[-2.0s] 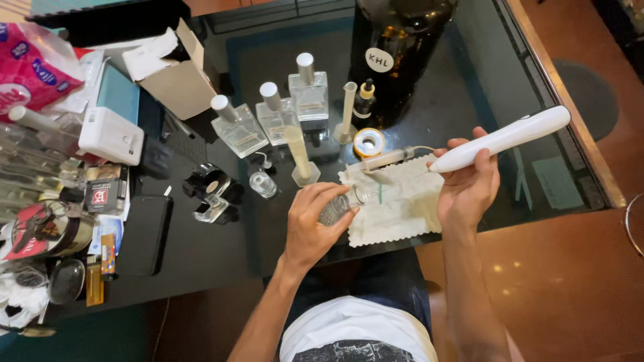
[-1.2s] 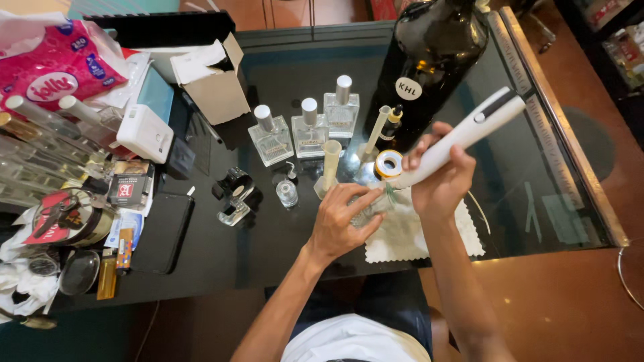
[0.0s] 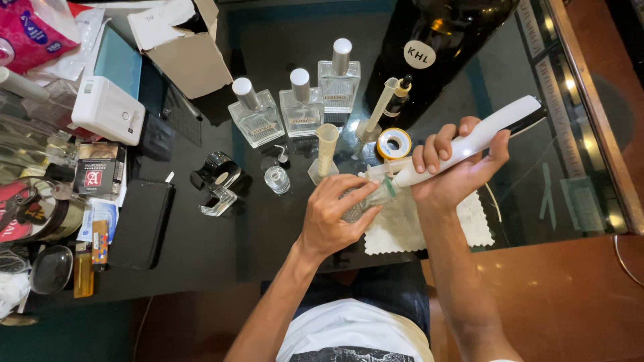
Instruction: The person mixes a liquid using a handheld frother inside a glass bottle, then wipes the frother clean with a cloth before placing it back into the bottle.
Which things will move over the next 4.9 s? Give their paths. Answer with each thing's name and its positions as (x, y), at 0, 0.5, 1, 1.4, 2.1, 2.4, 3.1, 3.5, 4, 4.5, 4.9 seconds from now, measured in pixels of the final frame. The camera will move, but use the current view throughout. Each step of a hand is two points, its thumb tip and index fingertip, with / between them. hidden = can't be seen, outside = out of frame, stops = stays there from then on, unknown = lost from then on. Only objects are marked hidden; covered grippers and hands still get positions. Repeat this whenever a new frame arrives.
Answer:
white handheld frother: (468, 143) (470, 146) (473, 146) (471, 146) (472, 147) (481, 147) (490, 145) (493, 146) stops
left hand: (379, 201)/(377, 184) (378, 202)/(378, 185) (376, 205)/(379, 184) (371, 204)/(374, 180) (375, 206)/(374, 177) (369, 210)/(373, 178) (382, 216)/(373, 184) (385, 218)/(374, 184) (378, 210)/(370, 175) (379, 209)/(371, 174) (378, 214)/(369, 176)
right hand: (507, 140)/(464, 133) (511, 141)/(466, 135) (519, 141)/(471, 133) (515, 141)/(468, 135) (516, 147)/(471, 136) (525, 148)/(478, 136) (538, 146)/(491, 134) (541, 146)/(494, 133) stops

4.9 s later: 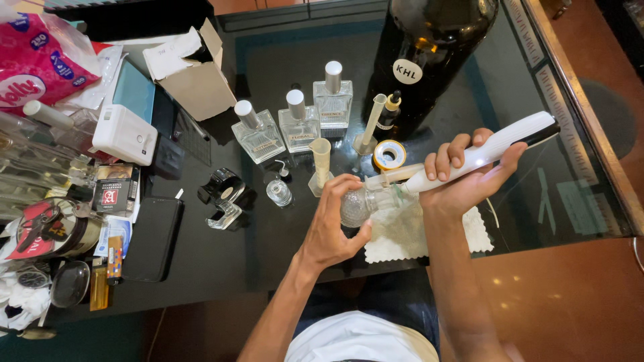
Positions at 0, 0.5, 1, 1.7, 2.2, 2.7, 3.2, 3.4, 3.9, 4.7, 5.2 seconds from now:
left hand: (372, 221)/(361, 185) (373, 220)/(363, 188) (374, 219)/(365, 185) (371, 221)/(363, 189) (371, 220)/(361, 194) (372, 219)/(362, 195) (371, 219)/(361, 196) (370, 219)/(361, 196) (370, 220)/(360, 198) (372, 218)/(358, 185) (373, 223)/(357, 187)

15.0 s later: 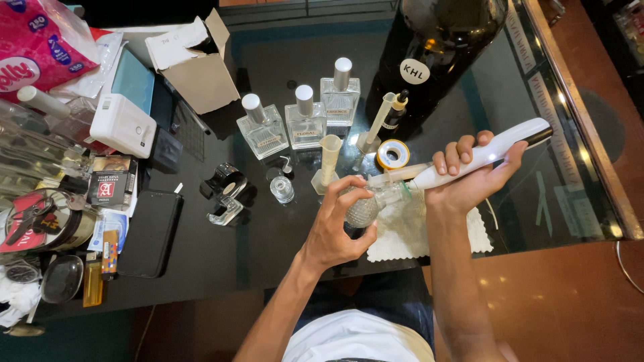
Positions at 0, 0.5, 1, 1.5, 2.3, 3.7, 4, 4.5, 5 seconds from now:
white handheld frother: (481, 155) (480, 155) (481, 155) (481, 155) (496, 151) (534, 141) (515, 138) (499, 140) (482, 132)
round textured glass bottle: (367, 206) (368, 206) (369, 205) (369, 205) (363, 200) (386, 212) (384, 215) (386, 216) (379, 217)
left hand: (372, 222)/(369, 195) (374, 221)/(372, 189) (378, 221)/(371, 188) (379, 222)/(369, 185) (372, 215)/(356, 177) (400, 231)/(392, 192) (400, 233)/(389, 194) (398, 231)/(393, 196) (392, 232)/(384, 199)
right hand: (522, 145)/(479, 146) (520, 149)/(481, 145) (522, 151)/(482, 144) (523, 151)/(483, 143) (519, 153)/(506, 130) (557, 136)/(544, 109) (500, 145)/(506, 116) (479, 152)/(484, 117) (455, 155)/(451, 122)

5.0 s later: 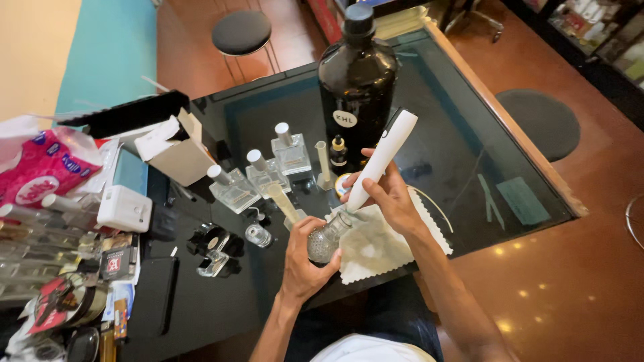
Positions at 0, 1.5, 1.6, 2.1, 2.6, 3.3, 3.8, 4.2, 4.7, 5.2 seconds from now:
white handheld frother: (382, 158) (399, 147) (407, 145) (428, 147) (430, 145) (430, 146) (420, 151) (406, 178) (381, 204) (369, 219)
round textured glass bottle: (326, 240) (308, 251) (307, 250) (350, 189) (375, 162) stops
white cloth with zigzag edges: (384, 240) (384, 240) (384, 240) (384, 240) (384, 240) (384, 240) (384, 240) (362, 246) (336, 258) (326, 259)
left hand: (338, 250)/(324, 224) (321, 251)/(307, 230) (320, 250)/(307, 228) (364, 194)/(346, 171) (388, 160)/(372, 143) (381, 172)/(368, 152) (347, 248)/(329, 238) (318, 257)/(315, 256) (283, 270)/(286, 265) (298, 268)/(294, 259)
right hand: (365, 180)/(362, 154) (386, 165)/(384, 144) (391, 165)/(391, 142) (408, 165)/(414, 144) (412, 157)/(422, 142) (411, 158)/(419, 146) (397, 169)/(412, 151) (391, 190)/(396, 177) (366, 213)/(370, 204) (355, 231)/(357, 219)

